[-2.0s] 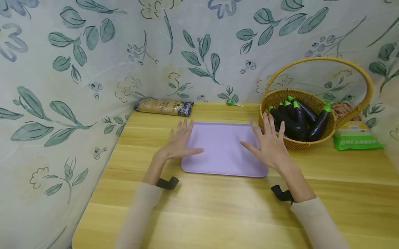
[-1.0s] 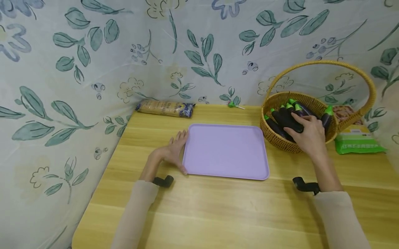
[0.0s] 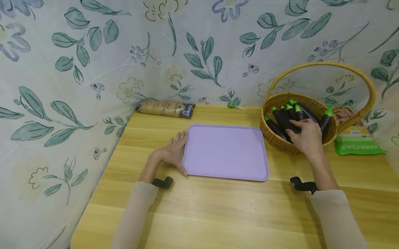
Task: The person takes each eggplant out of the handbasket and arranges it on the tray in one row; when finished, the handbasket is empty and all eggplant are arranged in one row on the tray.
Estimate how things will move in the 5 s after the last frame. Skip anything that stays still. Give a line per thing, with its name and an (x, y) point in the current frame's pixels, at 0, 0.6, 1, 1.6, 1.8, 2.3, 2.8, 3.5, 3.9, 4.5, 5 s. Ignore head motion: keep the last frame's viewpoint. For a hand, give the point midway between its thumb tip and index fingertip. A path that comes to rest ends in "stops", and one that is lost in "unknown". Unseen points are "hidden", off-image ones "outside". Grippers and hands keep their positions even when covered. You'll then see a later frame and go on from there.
dark purple eggplant: (284, 122) (287, 122) (243, 127) (203, 142) (198, 144) (193, 146) (191, 147) (195, 147) stops
right hand: (294, 125) (297, 125) (252, 130) (208, 142) (203, 144) (195, 146) (194, 147) (198, 144) (201, 146) (224, 135) (300, 109)

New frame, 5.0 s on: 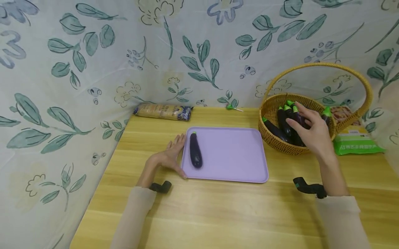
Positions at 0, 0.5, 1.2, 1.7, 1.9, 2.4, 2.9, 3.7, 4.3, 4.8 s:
dark purple eggplant: (299, 124) (299, 126) (298, 126) (298, 122) (287, 121) (243, 136) (209, 150) (201, 153) stops
right hand: (297, 110) (307, 116) (304, 118) (302, 109) (292, 109) (244, 124) (209, 138) (202, 142) (208, 139) (250, 126)

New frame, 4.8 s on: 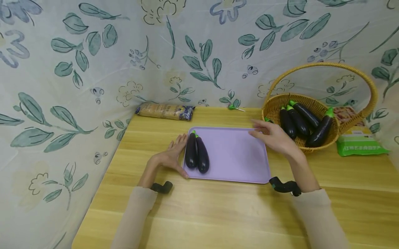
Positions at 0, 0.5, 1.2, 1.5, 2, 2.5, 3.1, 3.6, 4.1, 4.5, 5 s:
dark purple eggplant: (278, 131) (278, 131) (277, 129) (277, 129) (277, 128) (292, 118) (237, 140) (214, 152) stops
right hand: (253, 126) (285, 122) (283, 127) (282, 129) (283, 127) (297, 112) (239, 136) (217, 146) (216, 147) (222, 141) (255, 119)

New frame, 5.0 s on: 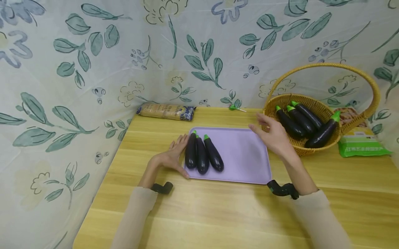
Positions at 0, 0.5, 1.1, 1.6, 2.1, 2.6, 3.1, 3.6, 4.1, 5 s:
dark purple eggplant: (289, 123) (289, 123) (289, 123) (288, 118) (287, 121) (289, 115) (291, 112) (252, 133) (229, 151) (227, 154)
right hand: (256, 119) (291, 112) (291, 113) (290, 115) (290, 119) (290, 114) (291, 108) (251, 129) (228, 144) (226, 146)

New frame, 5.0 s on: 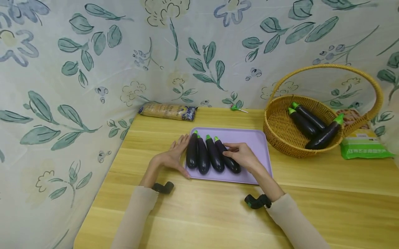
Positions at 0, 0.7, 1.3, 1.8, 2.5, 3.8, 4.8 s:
dark purple eggplant: (325, 136) (325, 136) (325, 136) (326, 134) (321, 134) (313, 130) (304, 124)
right hand: (227, 148) (244, 137) (309, 121) (329, 126) (327, 127) (318, 127) (305, 119)

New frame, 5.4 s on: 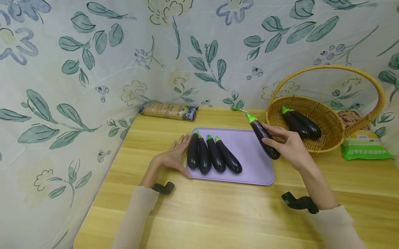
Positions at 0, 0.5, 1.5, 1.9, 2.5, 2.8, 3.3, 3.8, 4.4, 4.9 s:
dark purple eggplant: (264, 138) (243, 149) (238, 153) stops
right hand: (267, 132) (242, 143) (237, 148) (237, 147) (241, 143) (251, 136) (283, 119) (299, 119) stops

